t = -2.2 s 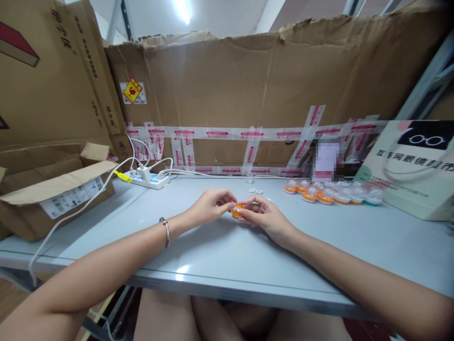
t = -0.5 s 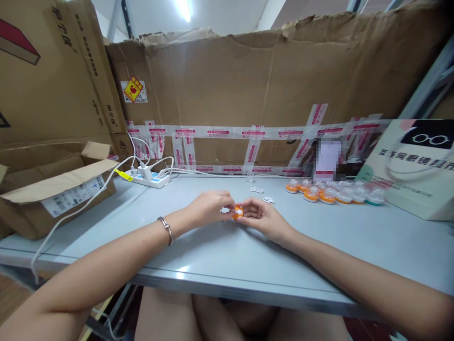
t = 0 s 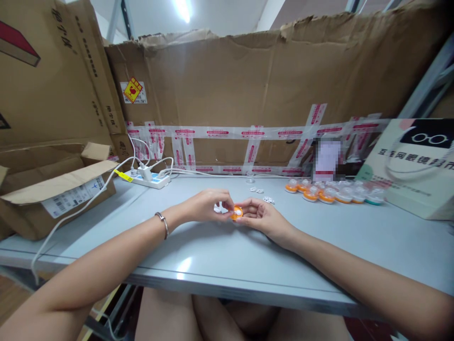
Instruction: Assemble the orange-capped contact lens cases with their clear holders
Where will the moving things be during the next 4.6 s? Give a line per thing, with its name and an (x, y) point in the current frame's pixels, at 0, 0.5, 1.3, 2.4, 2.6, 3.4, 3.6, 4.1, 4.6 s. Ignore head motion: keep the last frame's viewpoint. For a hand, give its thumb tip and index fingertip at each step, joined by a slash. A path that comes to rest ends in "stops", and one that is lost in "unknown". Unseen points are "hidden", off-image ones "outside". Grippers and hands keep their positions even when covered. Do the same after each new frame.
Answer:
white round cap insert: (221, 208) (221, 207) (223, 204) (235, 208) (235, 208) (236, 211) (236, 213) (234, 214) (227, 210)
left hand: (230, 216)/(233, 214) (230, 217)/(234, 217) (221, 210)/(226, 202) (230, 214)/(239, 205) (230, 214)/(239, 206) (232, 216)/(239, 209) (231, 216)/(238, 211) (232, 219)/(238, 216) (234, 220)/(235, 213)
right hand: (236, 221)/(237, 208) (240, 217)/(238, 205) (238, 217)/(239, 207) (238, 217)/(236, 210) (238, 216)/(236, 209) (237, 218)/(239, 209) (238, 219)/(238, 209) (237, 218)/(237, 208) (252, 195)/(256, 196)

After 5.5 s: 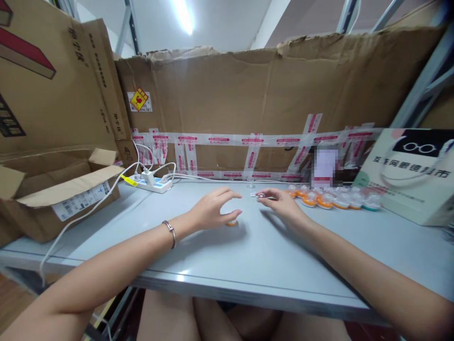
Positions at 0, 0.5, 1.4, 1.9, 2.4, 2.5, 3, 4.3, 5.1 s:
white lens holder stem: (261, 195) (238, 189) (230, 195) (235, 194) (235, 196) (235, 196) (237, 202) (241, 200) (235, 196)
small white lens basket: hidden hidden (266, 194) (244, 190) (240, 196) (241, 196) (240, 201) (243, 199) (237, 196)
left hand: (241, 213)/(243, 200) (241, 195)/(241, 190) (229, 198)/(231, 196) (234, 199)/(237, 189) (235, 201)/(237, 190) (235, 201)/(237, 191) (236, 205)/(240, 201) (236, 199)/(237, 199) (231, 198)/(230, 198)
right hand: (257, 199)/(257, 196) (237, 188)/(239, 191) (260, 192)/(260, 194) (247, 192)/(243, 185) (241, 199)/(237, 193) (241, 200)/(238, 194) (242, 205)/(242, 201) (240, 206)/(240, 199) (261, 186)/(258, 185)

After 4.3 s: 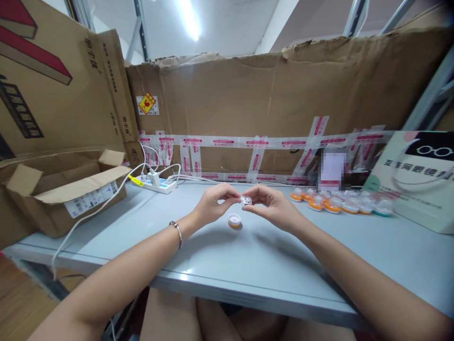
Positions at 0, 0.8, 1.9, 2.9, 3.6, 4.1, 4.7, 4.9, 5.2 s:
white lens holder stem: (244, 200) (238, 197) (240, 196) (238, 196) (242, 201) (243, 202) (234, 215) stops
small white lens basket: (257, 197) (257, 197) (259, 180) (242, 196) (244, 201) (243, 202) (234, 215) stops
left hand: (240, 200)/(240, 200) (234, 199)/(233, 199) (235, 196)/(236, 197) (234, 195)/(235, 198) (236, 200)/(236, 203) (240, 223)/(235, 211) (238, 229)/(231, 220) stops
right hand: (243, 207)/(243, 199) (265, 188)/(262, 186) (256, 183)/(255, 175) (242, 199)/(239, 194) (243, 206)/(244, 200) (241, 203)/(243, 200) (234, 217)/(234, 216) stops

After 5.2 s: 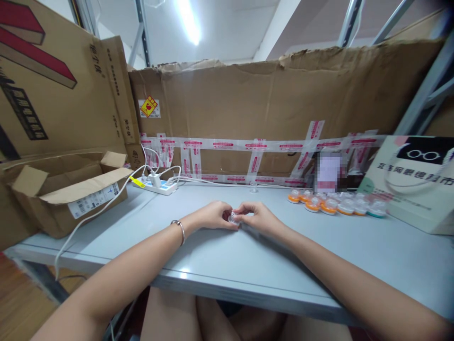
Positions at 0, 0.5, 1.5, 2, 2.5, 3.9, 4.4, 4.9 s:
orange lens case cap: (233, 224) (234, 203) (236, 205) (267, 187) (261, 184) (245, 197) (241, 200) (242, 200)
white round cap insert: (233, 221) (234, 199) (236, 202) (267, 184) (259, 182) (242, 196) stops
white lens holder stem: (233, 216) (231, 194) (235, 197) (267, 178) (257, 177) (239, 192) (236, 191) (238, 196)
small white lens basket: (233, 216) (231, 194) (235, 196) (267, 177) (257, 176) hidden hidden hidden
clear plastic lens cup: (254, 189) (254, 189) (254, 189) hidden hidden (236, 190) (235, 188) (227, 186)
left hand: (239, 230)/(231, 224) (238, 205)/(235, 202) (239, 209)/(240, 203) (258, 188)/(256, 180) unknown
right hand: (234, 217)/(234, 216) (238, 203)/(231, 203) (239, 202)/(235, 200) (269, 182)/(268, 182) (263, 182)/(263, 181) (241, 200)/(249, 197) (244, 194)/(244, 197) (236, 204)/(247, 200)

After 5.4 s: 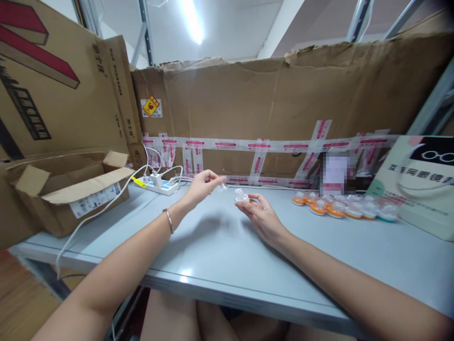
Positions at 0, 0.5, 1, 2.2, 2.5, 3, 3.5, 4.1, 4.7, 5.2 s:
orange lens case cap: (242, 202) (244, 200) (229, 189) (228, 206) (227, 205) (230, 206) (235, 214) (230, 214) (235, 214) (231, 212)
white round cap insert: (241, 199) (245, 196) (231, 187) (231, 206) (230, 205) (232, 206) (238, 214) (234, 214) (236, 210) (233, 209)
white lens holder stem: (239, 192) (249, 190) (235, 183) (237, 206) (237, 204) (239, 205) (245, 212) (241, 211) (240, 203) (239, 206)
small white lens basket: (239, 191) (249, 189) (236, 182) hidden hidden hidden hidden hidden hidden hidden
clear plastic lens cup: (222, 186) (234, 215) (234, 215) (241, 206) (241, 204) (243, 206) (247, 212) (242, 212) (240, 202) (240, 206)
left hand: (227, 179)/(218, 184) (241, 222)/(236, 205) (237, 196)/(232, 182) (237, 215)/(233, 205) (236, 213)/(231, 205) (238, 214)/(233, 204) (243, 224)/(238, 213) (241, 221)/(232, 213) (243, 222)/(230, 209) (241, 218)/(228, 210)
right hand: (242, 200)/(247, 197) (245, 198)/(249, 193) (238, 206)/(235, 197) (242, 211)/(234, 203) (246, 208)/(239, 200) (247, 208)/(236, 202) (245, 201)/(247, 212) (248, 210)/(241, 206) (248, 193)/(234, 194) (245, 203)/(241, 200)

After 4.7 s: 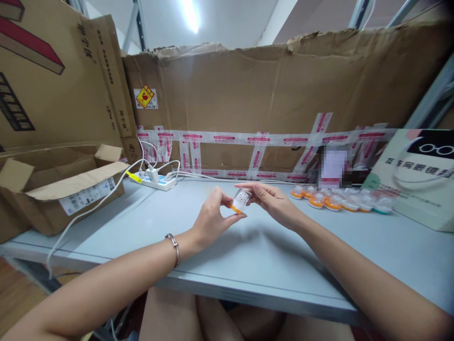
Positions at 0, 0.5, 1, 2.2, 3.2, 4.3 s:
orange lens case cap: (236, 208) (233, 206) (234, 210) (234, 208) (243, 197) (240, 199)
white round cap insert: (238, 205) (235, 204) (236, 206) (238, 207) (242, 193) (240, 195)
white lens holder stem: (242, 197) (241, 200) (243, 202) (245, 205) (239, 188) (240, 187)
clear plastic lens cup: (243, 196) (243, 200) (244, 201) (247, 204) (239, 187) (240, 187)
left hand: (245, 216)/(231, 203) (243, 213)/(229, 205) (238, 205)/(233, 206) (246, 217)/(236, 207) (243, 187)/(244, 189) (239, 183)/(240, 167)
right hand: (251, 186)/(235, 188) (248, 197)/(243, 194) (252, 201)/(245, 196) (248, 202)/(248, 200) (244, 194)/(239, 193) (245, 192)/(236, 195)

